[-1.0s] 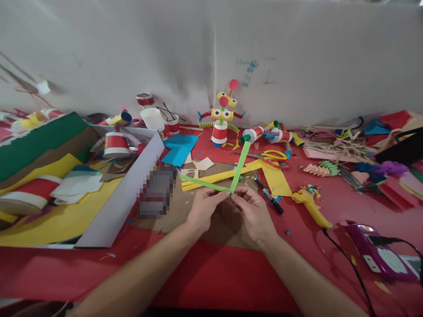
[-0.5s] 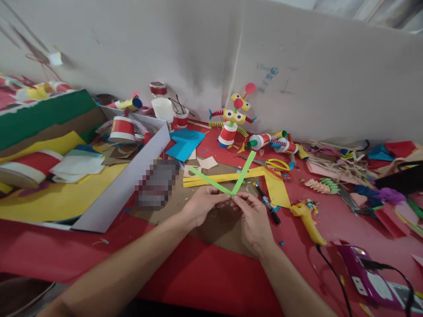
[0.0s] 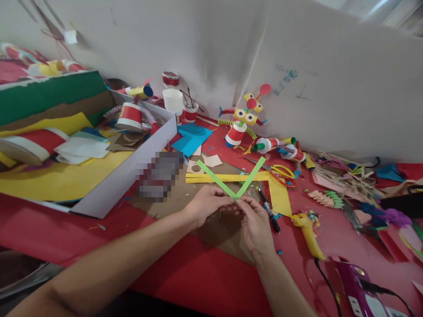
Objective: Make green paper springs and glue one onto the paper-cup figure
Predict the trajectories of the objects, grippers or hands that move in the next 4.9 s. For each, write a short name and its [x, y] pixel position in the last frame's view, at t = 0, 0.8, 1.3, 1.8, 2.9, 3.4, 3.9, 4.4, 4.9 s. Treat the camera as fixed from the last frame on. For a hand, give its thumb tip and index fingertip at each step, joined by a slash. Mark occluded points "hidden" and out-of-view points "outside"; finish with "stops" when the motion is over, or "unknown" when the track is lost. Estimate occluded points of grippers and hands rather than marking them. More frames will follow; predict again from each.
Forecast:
green paper strip: [217, 180] [220, 178] [210, 170] [211, 169] [216, 171] [202, 168] [215, 173] [218, 174] [216, 177]
green paper strip: [251, 178] [266, 185] [246, 168] [261, 170] [251, 172] [245, 173] [225, 183] [222, 178] [220, 179]
left hand: [236, 200]/[238, 204] [235, 201]/[241, 205] [230, 191]/[232, 192] [232, 188]/[230, 191] [234, 192]/[233, 194] [224, 178]/[221, 181] [230, 188]/[230, 185] [226, 182]/[222, 187] [223, 178]/[215, 182]
right hand: [237, 200]/[239, 199] [238, 202]/[239, 201] [232, 191]/[231, 191] [242, 190]/[241, 192] [235, 193]/[233, 192] [238, 194]/[238, 196] [238, 196]/[235, 194] [230, 200]/[228, 195] [228, 200]/[225, 198]

